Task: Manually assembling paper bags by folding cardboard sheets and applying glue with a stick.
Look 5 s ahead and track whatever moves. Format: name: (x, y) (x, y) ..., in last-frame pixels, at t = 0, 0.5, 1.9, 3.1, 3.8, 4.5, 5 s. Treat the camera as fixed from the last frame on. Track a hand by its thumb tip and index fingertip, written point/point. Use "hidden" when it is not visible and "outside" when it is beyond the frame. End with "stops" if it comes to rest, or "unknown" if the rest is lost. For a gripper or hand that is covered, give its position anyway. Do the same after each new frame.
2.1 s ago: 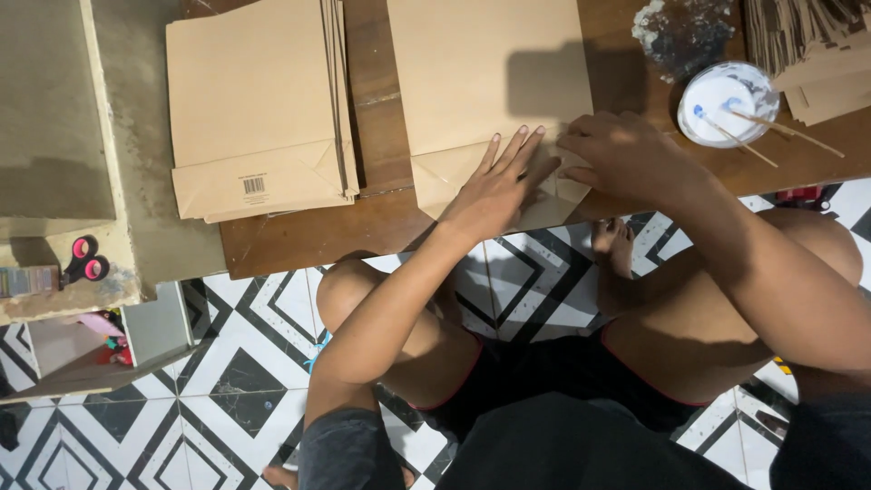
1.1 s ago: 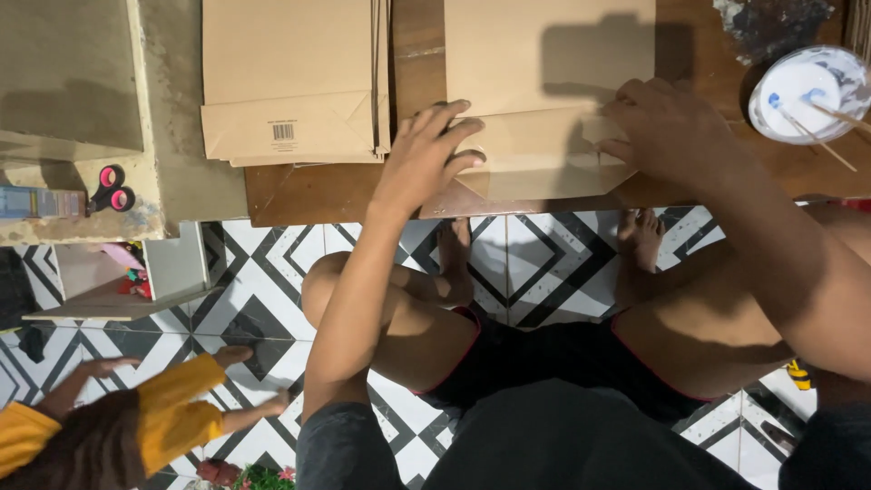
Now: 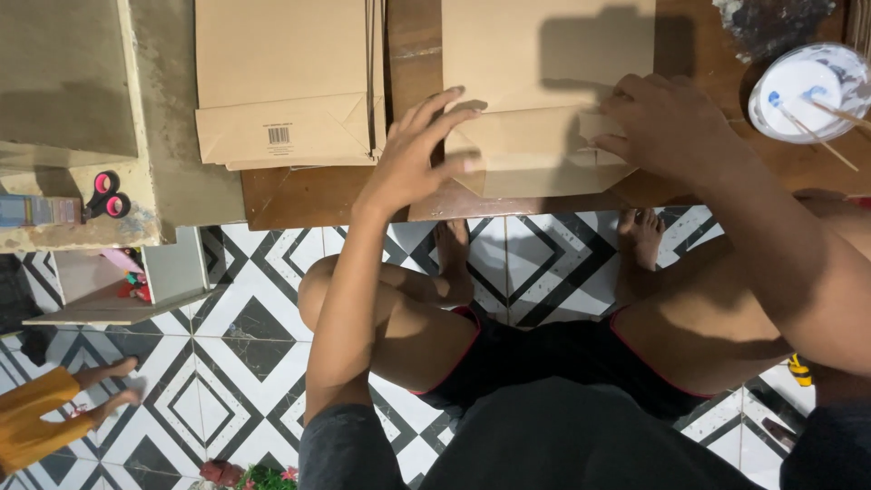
brown paper bag with open bottom flap: (547, 82) (551, 87) (553, 78) (536, 57) (515, 48) (510, 41) (511, 40)
left hand: (465, 151)/(478, 114) (469, 207)/(480, 121) (489, 171)/(489, 108) (566, 149)/(576, 105) (581, 162)/(572, 122) (580, 160)/(578, 128) (574, 160)/(580, 110)
right hand: (605, 138)/(616, 115) (607, 137)/(616, 111) (638, 96)/(630, 70) (640, 111)/(625, 80) (622, 119)/(627, 71) (615, 120)/(604, 98) (604, 131)/(591, 133)

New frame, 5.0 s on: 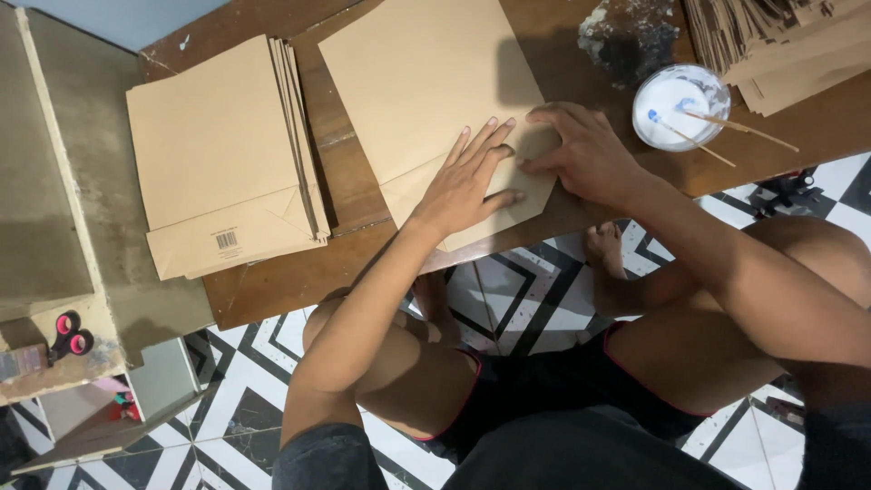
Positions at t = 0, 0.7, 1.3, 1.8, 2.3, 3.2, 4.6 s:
brown paper bag with open bottom flap: (435, 109) (438, 108) (435, 105) (446, 117) (447, 123) (451, 131) (446, 121)
left hand: (520, 198)/(512, 154) (527, 196)/(512, 166) (527, 192)/(516, 161) (527, 196)/(518, 167) (525, 197)/(519, 172) (527, 199)/(515, 177) (543, 181)/(534, 133)
right hand: (541, 166)/(530, 171) (526, 172)/(521, 118) (536, 155)/(535, 118) (535, 173)/(532, 157) (542, 133)/(545, 125) (533, 150)/(542, 149) (549, 114)/(557, 113)

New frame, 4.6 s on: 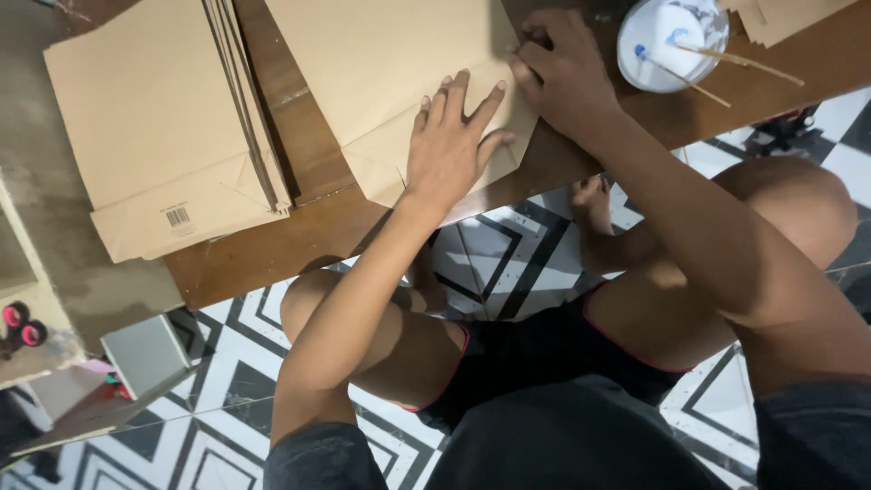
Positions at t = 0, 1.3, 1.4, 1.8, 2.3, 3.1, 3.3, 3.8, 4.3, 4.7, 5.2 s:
brown paper bag with open bottom flap: (401, 71) (418, 68) (416, 77) (419, 94) (415, 90) (431, 104) (441, 108) (443, 110) (431, 106) stops
left hand: (513, 135)/(500, 80) (392, 127)/(402, 127) (380, 138)/(384, 132) (386, 184)/(372, 143) (355, 182)/(356, 176) (393, 186)/(365, 172) (393, 184)/(363, 166) (391, 180)/(363, 160) (383, 181)/(366, 148) stops
right hand: (515, 57)/(524, 56) (525, 56)/(525, 43) (521, 57)/(521, 37) (506, 63)/(495, 44) (398, 174)/(373, 146) (401, 168)/(387, 161) (414, 173)/(402, 163) (421, 172)/(421, 165) (430, 171)/(430, 161) (419, 169)/(387, 155) (423, 173)/(410, 164)

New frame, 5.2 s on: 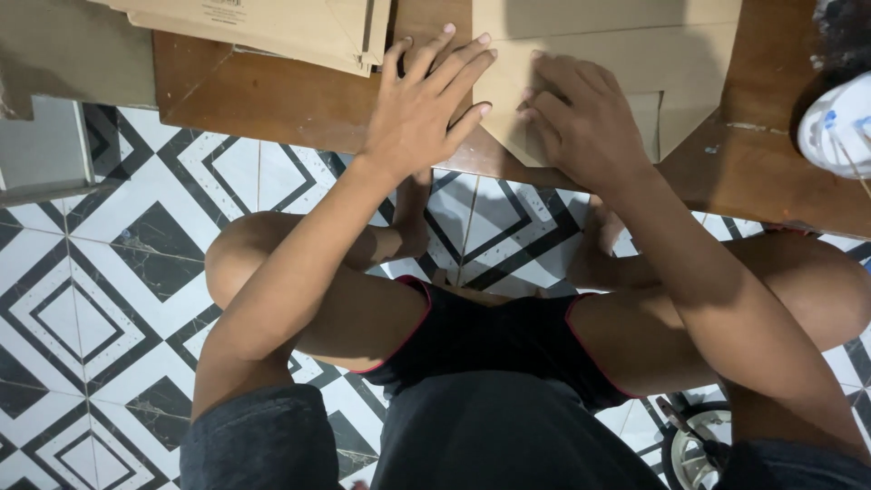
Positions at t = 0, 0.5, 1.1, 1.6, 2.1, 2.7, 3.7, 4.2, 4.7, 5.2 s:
brown paper bag with open bottom flap: (606, 41) (618, 40) (645, 2) (587, 10) (584, 12) outside (623, 19) (618, 28) stops
short wooden glue stick with blue tip: (853, 163) (853, 163) (853, 163) (853, 163) (854, 149) outside (733, 125) (730, 129) (674, 147) (641, 153)
left hand: (486, 101)/(490, 47) (503, 92)/(503, 47) (563, 57)/(568, 51) (509, 74)/(591, 44) (557, 121)/(592, 62) (592, 85)/(603, 37) (577, 103)/(623, 42) (566, 119)/(622, 45) (568, 112)/(626, 41) (560, 119)/(618, 46)
right hand: (535, 113)/(529, 96) (581, 102)/(597, 98) outside (790, 187)/(841, 170) (859, 167)/outside outside (745, 155)/(750, 142) (745, 159)/(747, 141) (694, 169)/(695, 147) (645, 182)/(654, 168)

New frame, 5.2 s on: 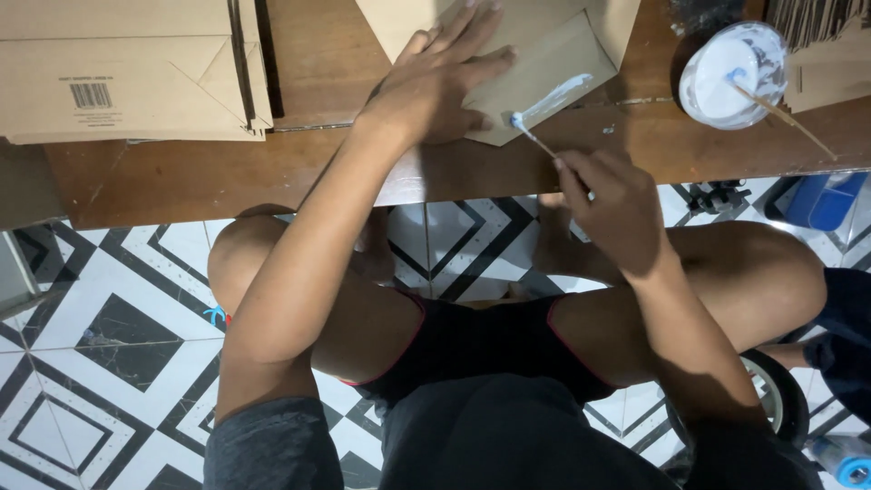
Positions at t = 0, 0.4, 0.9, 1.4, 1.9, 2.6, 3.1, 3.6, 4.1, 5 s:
short wooden glue stick with blue tip: (544, 147) (538, 152) (550, 148) (644, 84) (582, 126) (605, 122) (585, 133) (549, 151) (581, 124) (599, 120)
left hand: (475, 128)/(507, 50) (477, 141)/(516, 49) (477, 155)/(521, 48) (476, 156)/(519, 51) (472, 155)/(512, 48) (473, 159)/(515, 51) (480, 159)/(511, 54) (485, 110)/(506, 53) (474, 105)/(510, 53) (478, 93)/(510, 58)
right hand: (561, 171)/(564, 157) (563, 175)/(562, 161) (574, 166)/(570, 161) (653, 110)/(649, 109) (612, 145)/(604, 131) (629, 143)/(626, 135) (619, 152)/(611, 136) (572, 174)/(568, 165) (593, 152)/(596, 146) (625, 135)/(627, 138)

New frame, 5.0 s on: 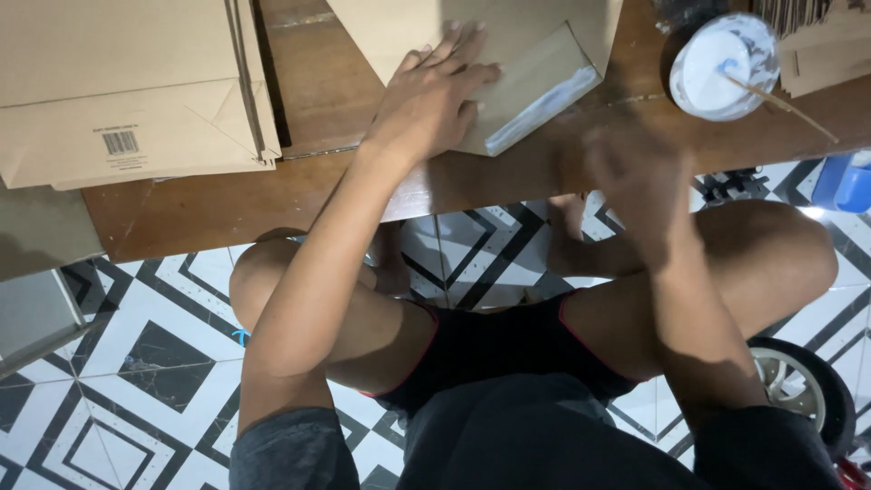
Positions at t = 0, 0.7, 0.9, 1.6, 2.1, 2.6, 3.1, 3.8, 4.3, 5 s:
brown paper bag with open bottom flap: (479, 35) (443, 60) (442, 63) (446, 69) (448, 72) (441, 76) (444, 77) (450, 83) (465, 85) (472, 83)
short wooden glue stick with blue tip: (582, 122) (592, 102) (576, 111) (582, 107) (573, 114) (543, 150) (566, 130) (527, 160) (501, 181) (560, 127)
left hand: (464, 106)/(492, 70) (461, 113)/(453, 89) (464, 111)/(463, 80) (469, 119)/(495, 86) (466, 118)/(494, 88) (471, 118)/(496, 86) (480, 122)/(504, 84) (479, 113)/(499, 80) (440, 109)/(493, 86) (432, 132)/(472, 95)
right hand: (608, 135)/(612, 138) (620, 119)/(617, 112) (611, 122)/(608, 110) (612, 121)/(606, 106) (597, 132)/(591, 117) (575, 166)/(567, 154) (592, 148)/(587, 140) (550, 180)/(542, 178) (523, 199)/(519, 191) (589, 149)/(577, 146)

